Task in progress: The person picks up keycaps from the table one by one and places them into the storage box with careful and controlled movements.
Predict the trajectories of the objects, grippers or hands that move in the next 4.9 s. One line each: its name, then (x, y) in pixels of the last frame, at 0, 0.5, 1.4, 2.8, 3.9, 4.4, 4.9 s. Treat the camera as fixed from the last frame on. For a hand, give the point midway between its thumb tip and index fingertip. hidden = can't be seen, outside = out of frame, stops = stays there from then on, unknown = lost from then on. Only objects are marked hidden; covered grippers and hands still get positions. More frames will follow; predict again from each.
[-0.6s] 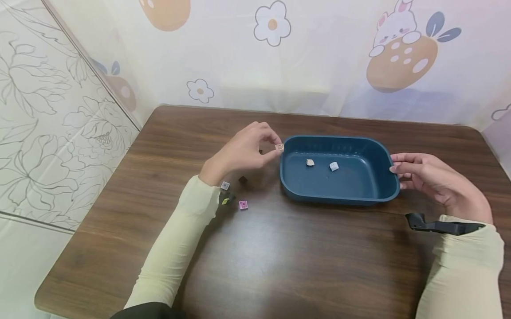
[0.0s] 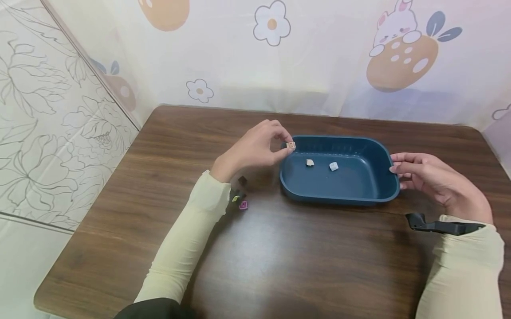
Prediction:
beige keycap: (291, 145) (297, 144) (312, 150) (327, 160) (319, 167) stops
left hand: (299, 150) (305, 149) (321, 154) (335, 164) (333, 162) (327, 152) (304, 138)

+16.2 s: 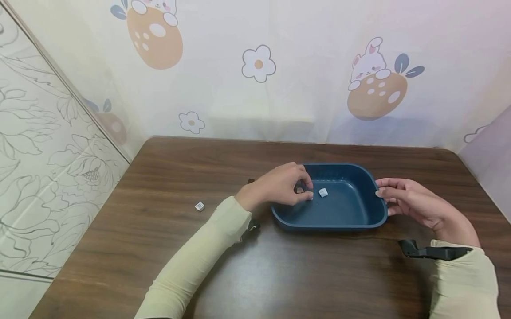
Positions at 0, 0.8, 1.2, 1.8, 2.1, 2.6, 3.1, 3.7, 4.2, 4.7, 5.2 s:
left hand: (319, 195) (292, 178) (277, 174) (265, 173) (265, 176) (261, 179) (259, 182) (258, 182) (259, 182) (260, 181) (263, 177)

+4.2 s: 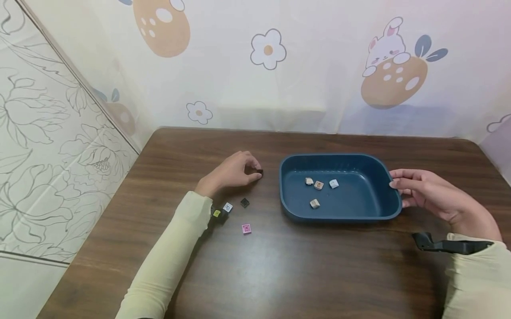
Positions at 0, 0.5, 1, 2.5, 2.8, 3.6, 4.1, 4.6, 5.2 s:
black keycap: (259, 171) (262, 171) (264, 166) (276, 164) (281, 164) (293, 168) (299, 168) (305, 168) (314, 170)
left hand: (268, 174) (269, 173) (272, 169) (284, 168) (290, 169) (302, 172) (307, 172) (313, 172) (322, 175)

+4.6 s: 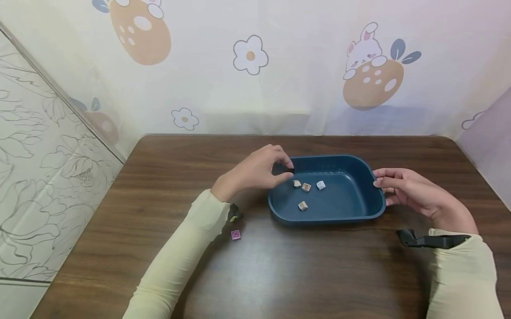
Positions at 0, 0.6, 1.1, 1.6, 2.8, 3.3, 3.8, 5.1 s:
black keycap: (291, 171) (299, 172) (308, 177) (311, 181) (309, 197) stops
left hand: (299, 174) (308, 177) (316, 181) (319, 185) (312, 181) (288, 172) (265, 174) (243, 202)

